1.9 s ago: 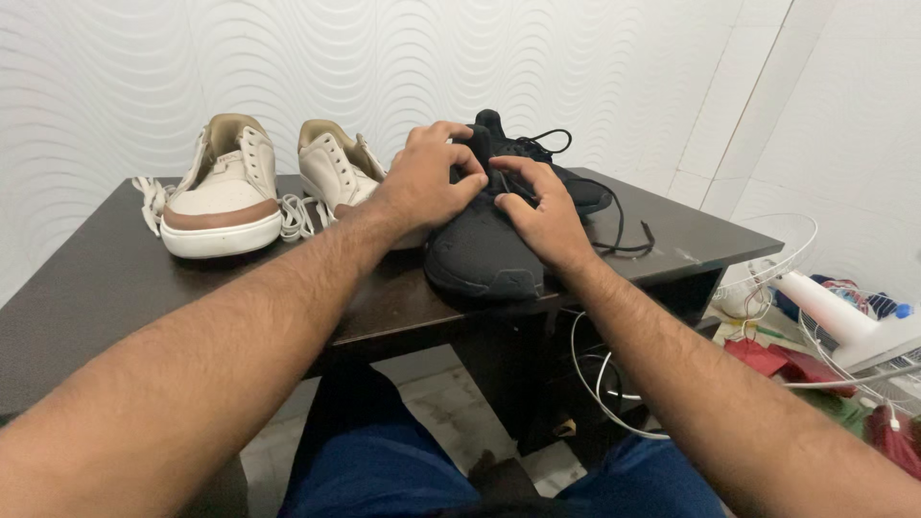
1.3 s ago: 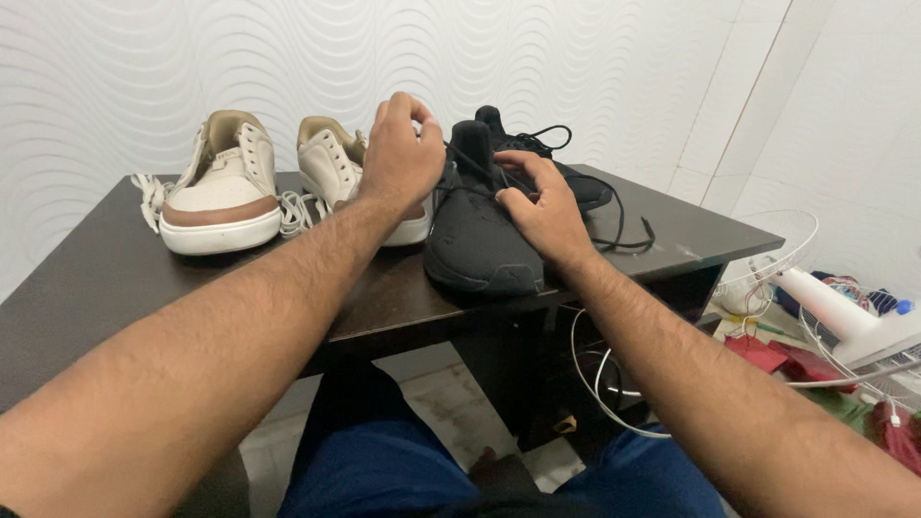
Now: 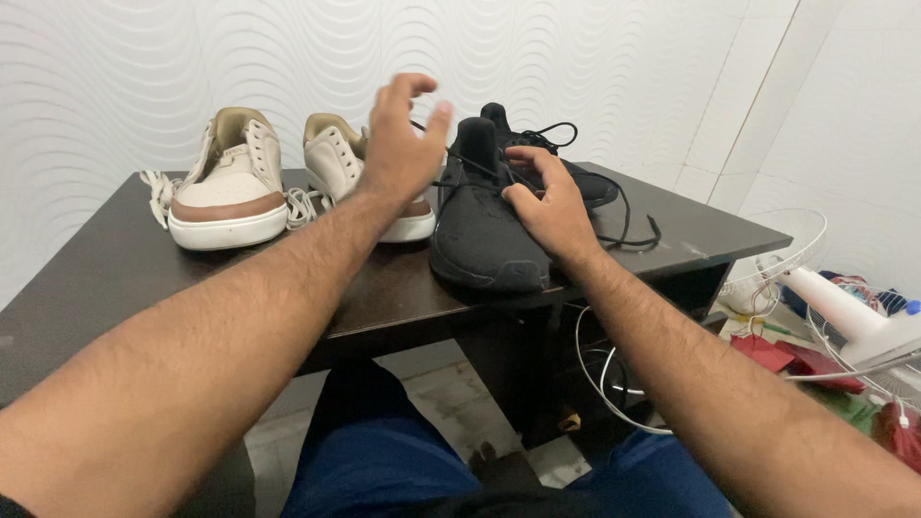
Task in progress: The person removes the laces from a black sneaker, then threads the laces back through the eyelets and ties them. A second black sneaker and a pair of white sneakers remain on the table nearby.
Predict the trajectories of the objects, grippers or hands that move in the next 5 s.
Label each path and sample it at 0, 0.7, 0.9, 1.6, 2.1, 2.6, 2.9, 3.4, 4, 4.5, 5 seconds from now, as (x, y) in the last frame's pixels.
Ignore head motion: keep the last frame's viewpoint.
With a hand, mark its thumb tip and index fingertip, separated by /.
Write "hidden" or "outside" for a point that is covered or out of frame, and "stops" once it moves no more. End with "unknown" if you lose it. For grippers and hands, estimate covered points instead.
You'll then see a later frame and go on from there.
black shoelace: (463, 160) (477, 172) (493, 176) (461, 157) (492, 177) (511, 180) (511, 179) (489, 186) (471, 179) (478, 170) (487, 167)
left hand: (444, 107)/(433, 90) (462, 133)/(454, 110) (478, 184)/(478, 181) (427, 121)/(441, 120) (464, 153)/(458, 143) (458, 162)/(453, 163) (453, 155)/(450, 159) (452, 150)/(454, 151) (453, 120)/(455, 140) (461, 183)/(467, 173) (440, 132)/(459, 154)
right hand: (508, 191)/(509, 151) (508, 190)/(517, 148) (510, 189)/(517, 148) (508, 182)/(517, 158) (518, 167)/(516, 172) (562, 185)/(558, 190) (606, 182)/(605, 179) (497, 177)/(502, 179) (485, 191)/(484, 183) (499, 168)/(493, 159) (524, 143)/(517, 126)

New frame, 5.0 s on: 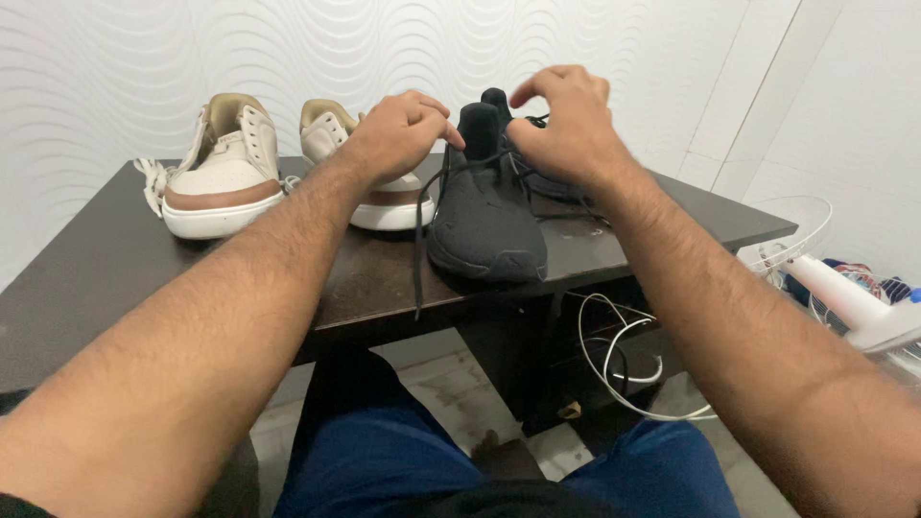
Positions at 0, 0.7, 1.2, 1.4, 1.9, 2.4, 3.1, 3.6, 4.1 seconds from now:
black shoelace: (486, 158) (479, 149) (465, 162) (457, 167) (456, 166) (506, 157) (473, 165) (485, 152) (506, 171)
left hand: (438, 123)/(458, 146) (429, 111)/(451, 131) (428, 114)/(450, 150) (431, 123)/(449, 152) (442, 123)/(457, 149) (486, 127)/(473, 143) (430, 101)/(372, 22) (465, 130)/(453, 132) (497, 180)/(484, 177)
right hand: (524, 133)/(516, 115) (505, 153)/(503, 141) (486, 156)/(485, 142) (472, 172)/(472, 166) (470, 172)/(471, 164) (497, 116)/(497, 115) (565, 119)/(554, 108) (510, 179)/(501, 154) (510, 186)/(501, 144)

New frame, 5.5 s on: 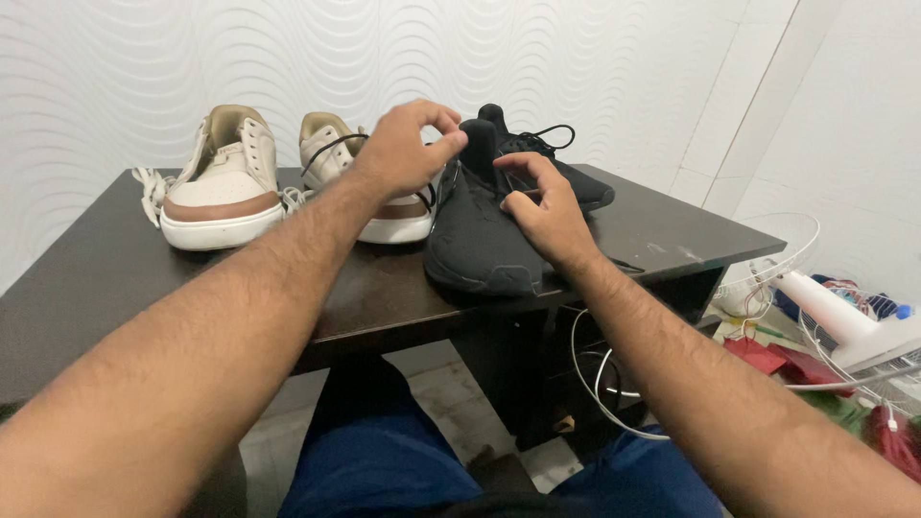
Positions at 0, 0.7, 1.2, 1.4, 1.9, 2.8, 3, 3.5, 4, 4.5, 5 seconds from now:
black shoelace: (458, 161) (424, 140) (459, 131) (476, 152) (488, 157) (488, 166) (451, 121) (361, 134) (432, 127) (407, 164) (405, 164)
left hand: (473, 147)/(464, 144) (371, 98)/(360, 92) (473, 146)/(468, 148) (477, 165)/(474, 165) (495, 165)/(486, 176) (484, 168)/(474, 169) (431, 100)/(428, 110) (481, 177)/(473, 151) (404, 105)/(405, 119) (397, 82)/(395, 98) (405, 90)/(403, 107)
right hand: (509, 201)/(499, 164) (512, 199)/(499, 164) (510, 198)/(499, 162) (511, 193)/(501, 159) (502, 201)/(494, 159) (499, 205)/(489, 163) (502, 201)/(490, 163) (501, 200)/(492, 162) (501, 204)/(490, 165) (509, 194)/(496, 165) (504, 174)/(481, 165)

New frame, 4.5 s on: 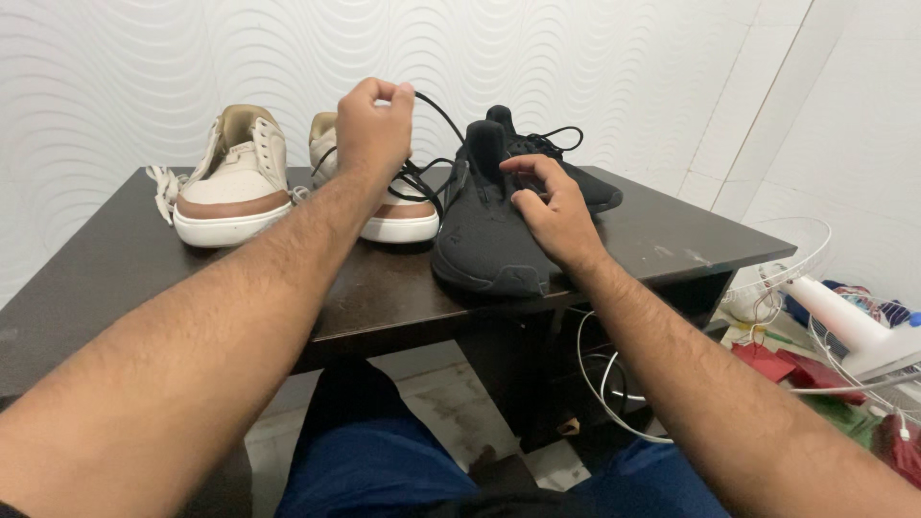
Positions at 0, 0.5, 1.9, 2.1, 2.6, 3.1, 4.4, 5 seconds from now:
black sneaker: (486, 227) (498, 223) (500, 206) stops
black shoelace: (417, 167) (415, 166) (405, 166) (432, 178) (451, 178) (489, 98) (464, 190) (527, 91)
left hand: (408, 86)/(406, 102) (416, 94)/(414, 110) (357, 107)/(322, 61) (372, 121)/(346, 84) (419, 73)/(427, 59) (429, 75)/(421, 114) (481, 146)/(476, 164) (362, 42)/(371, 56)
right hand: (518, 197)/(505, 168) (513, 177)/(490, 168) (448, 211)/(441, 165) (467, 158)/(454, 135) (493, 119)/(484, 110) (551, 81)/(540, 81) (481, 151)/(474, 126) (719, 107)/(707, 95)

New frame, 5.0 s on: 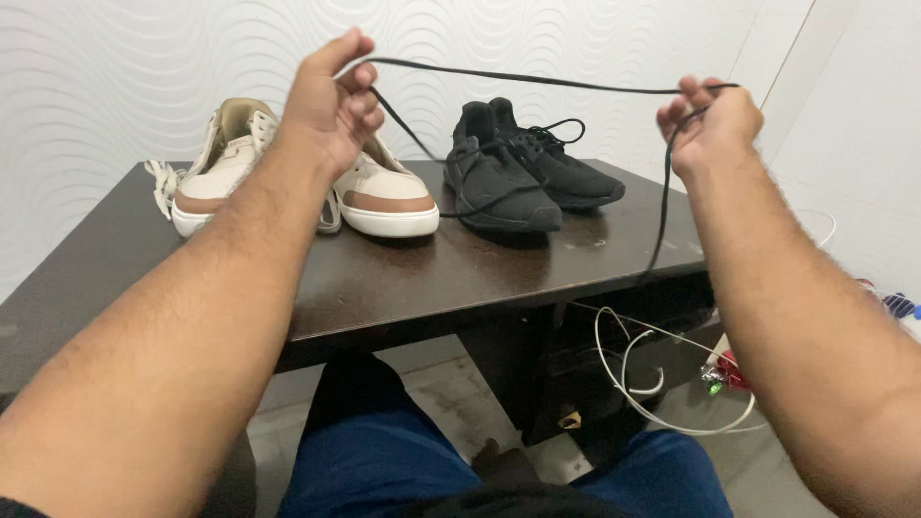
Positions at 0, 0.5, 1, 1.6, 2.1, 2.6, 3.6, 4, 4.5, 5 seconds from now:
black shoelace: (525, 79) (466, 122) (445, 92) (446, 100) (460, 96) (494, 100) (506, 84) (509, 84) (508, 160) (476, 132)
left hand: (357, 30)/(366, 46) (450, 108)/(459, 99) (399, 63)/(404, 52) (309, 58)/(304, 51) (262, 97)/(241, 74) (486, 149)/(479, 168) (507, 132)/(513, 157) (541, 184)/(533, 211) (503, 140)/(506, 164) (472, 111)/(481, 128)
right hand: (720, 94)/(708, 82) (464, 128)/(469, 77) (469, 85)/(437, 105) (474, 87)/(477, 142) (560, 88)/(564, 118) (511, 85)/(507, 115) (528, 55)/(495, 56) (519, 48)/(488, 47) (502, 86)/(518, 100) (487, 138)/(508, 172)

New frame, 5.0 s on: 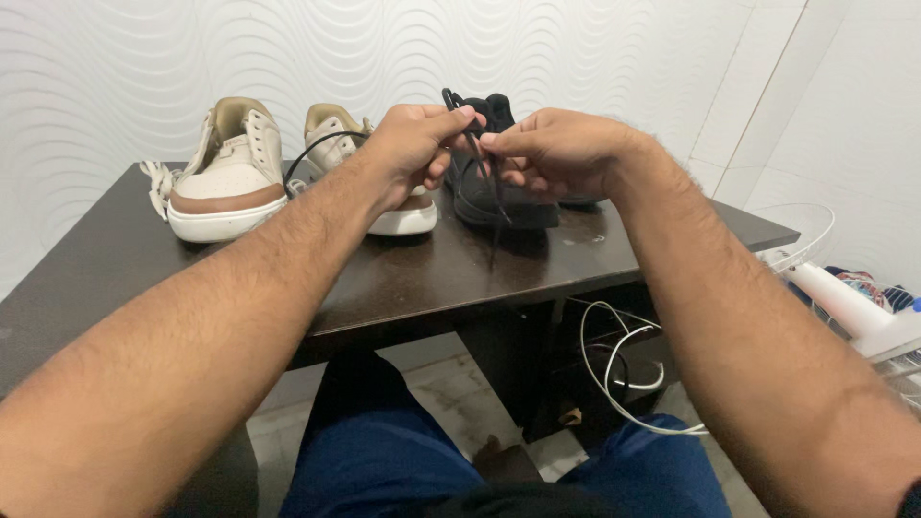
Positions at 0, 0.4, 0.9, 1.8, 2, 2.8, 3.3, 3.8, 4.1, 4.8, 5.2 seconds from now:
black shoelace: (472, 132) (471, 144) (469, 149) (484, 118) (502, 109) (458, 125) (475, 105) (508, 155) (460, 134) (628, 180) (624, 181)
left hand: (468, 111)/(478, 129) (476, 119)/(478, 145) (475, 121)/(465, 151) (474, 103)/(472, 151) (500, 138)/(490, 171) (445, 85)/(472, 99) (350, 68)/(372, 71) (342, 73)/(355, 91) (403, 77)/(413, 102) (448, 99)/(440, 86) (480, 106)/(462, 149)
right hand: (484, 139)/(505, 173) (482, 137)/(482, 167) (482, 131)/(479, 164) (489, 119)/(487, 149) (505, 103)/(493, 128) (469, 133)/(481, 168) (556, 115)/(566, 144) (644, 140)/(664, 138) (477, 111)/(480, 84) (455, 129)/(458, 138) (464, 128)/(461, 128)

